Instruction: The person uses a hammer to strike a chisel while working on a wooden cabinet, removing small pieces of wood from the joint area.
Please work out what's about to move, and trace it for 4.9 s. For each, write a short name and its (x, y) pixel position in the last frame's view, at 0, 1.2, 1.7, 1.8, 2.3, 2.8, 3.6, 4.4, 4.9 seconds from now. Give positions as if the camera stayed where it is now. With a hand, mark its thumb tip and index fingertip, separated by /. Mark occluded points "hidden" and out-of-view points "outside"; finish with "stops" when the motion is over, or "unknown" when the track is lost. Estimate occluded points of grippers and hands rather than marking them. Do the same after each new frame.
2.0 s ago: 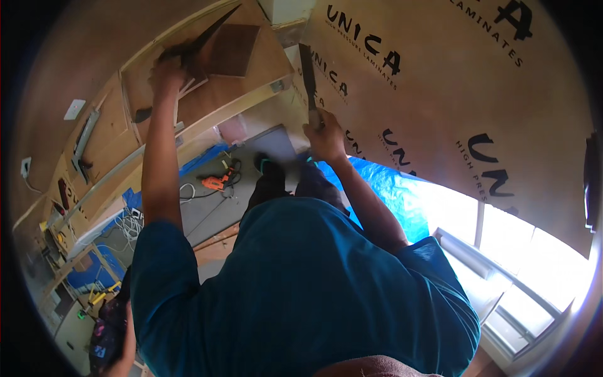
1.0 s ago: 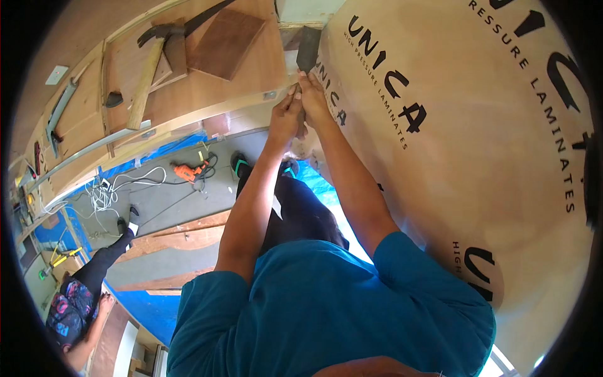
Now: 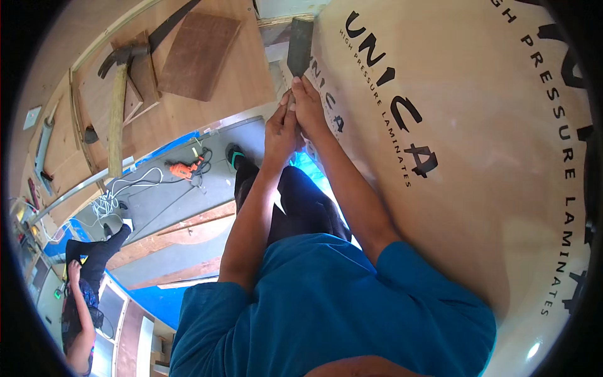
wide chisel with wooden handle: (297, 80) (308, 74) (311, 73) (308, 75) (311, 77) (307, 75) (305, 75) (301, 75) (299, 76)
claw hammer with wooden handle: (118, 101) (118, 101) (118, 101) (118, 101) (119, 85) (249, 187) (276, 178) (282, 182) (271, 190)
left hand: (293, 106)/(294, 95) (313, 95)/(318, 90) (315, 96)/(321, 97) (306, 103)/(303, 98) (137, 91)/(119, 79) (244, 189)/(238, 178) (282, 177)/(285, 174) (284, 176)/(286, 170) (276, 187)/(276, 184)
right hand: (294, 79)/(287, 84) (304, 73)/(297, 77) (323, 103)/(317, 95) (320, 104)/(316, 99) (318, 97)/(309, 99) (306, 80)/(303, 92) (302, 79)/(299, 93) (299, 78)/(295, 92) (294, 82)/(290, 90)

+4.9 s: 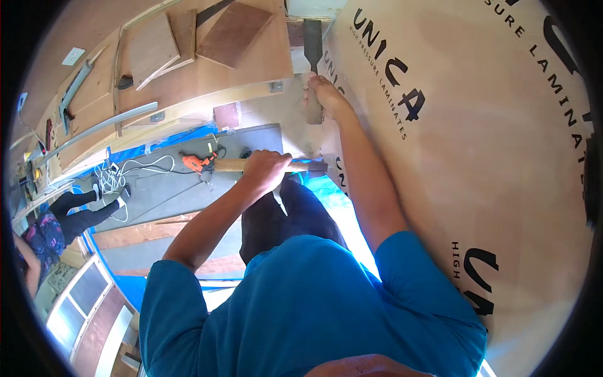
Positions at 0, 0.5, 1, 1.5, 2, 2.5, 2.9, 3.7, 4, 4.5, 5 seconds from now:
claw hammer with wooden handle: (275, 166) (267, 178) (270, 129) (281, 162) (266, 128) (279, 173) (273, 144) (274, 161) (264, 137) (276, 168) (271, 166)
left hand: (280, 167)/(281, 165) (269, 178)/(272, 175) (281, 136)/(281, 133) (288, 157)/(290, 155) (276, 135)/(276, 132) (281, 170)/(282, 168) (283, 144)/(281, 141) (278, 169)/(285, 164) (273, 150)/(276, 147) (274, 170)/(280, 165) (274, 172)/(278, 167)

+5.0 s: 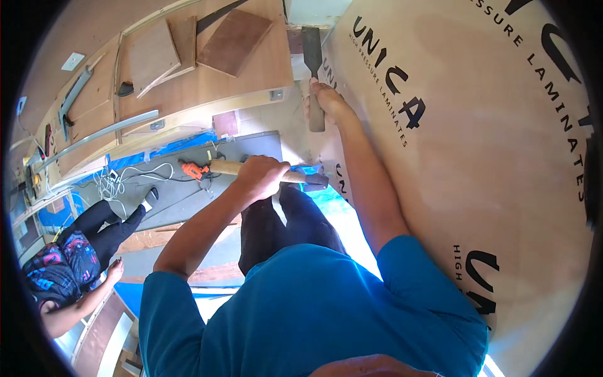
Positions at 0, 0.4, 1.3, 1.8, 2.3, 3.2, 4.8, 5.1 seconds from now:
claw hammer with wooden handle: (273, 173) (275, 138) (275, 131) (282, 167) (271, 136) (282, 162) (273, 133) (273, 146)
left hand: (275, 179)/(279, 174) (280, 142)/(280, 138) (284, 142)/(287, 138) (280, 165)/(286, 161) (273, 150)/(279, 146) (283, 162)/(286, 159) (276, 136)/(280, 131) (275, 150)/(280, 144)

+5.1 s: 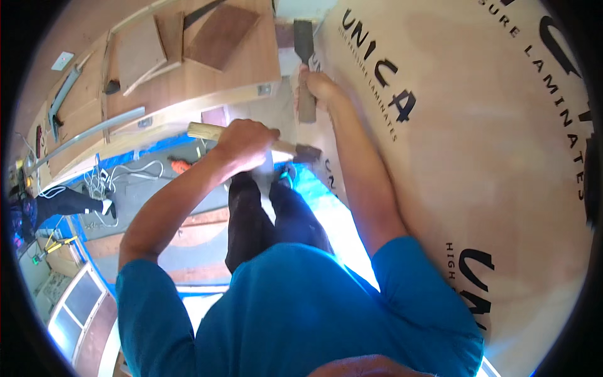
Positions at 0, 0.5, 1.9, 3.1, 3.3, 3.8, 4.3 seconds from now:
claw hammer with wooden handle: (260, 142) (257, 122) (267, 158) (247, 160) (245, 162) (246, 164) (266, 134)
left hand: (262, 146)/(267, 141) (262, 134)/(265, 129) (267, 156)/(268, 154) (248, 163)/(250, 158) (246, 167)/(247, 163) (249, 167)/(249, 162) (274, 137)/(276, 132)
right hand: (299, 69)/(297, 82) (299, 66)/(297, 82) (299, 67)/(298, 80) (309, 77)/(303, 91) (308, 74)/(302, 88) (307, 68)/(301, 82) (308, 62)/(305, 78)

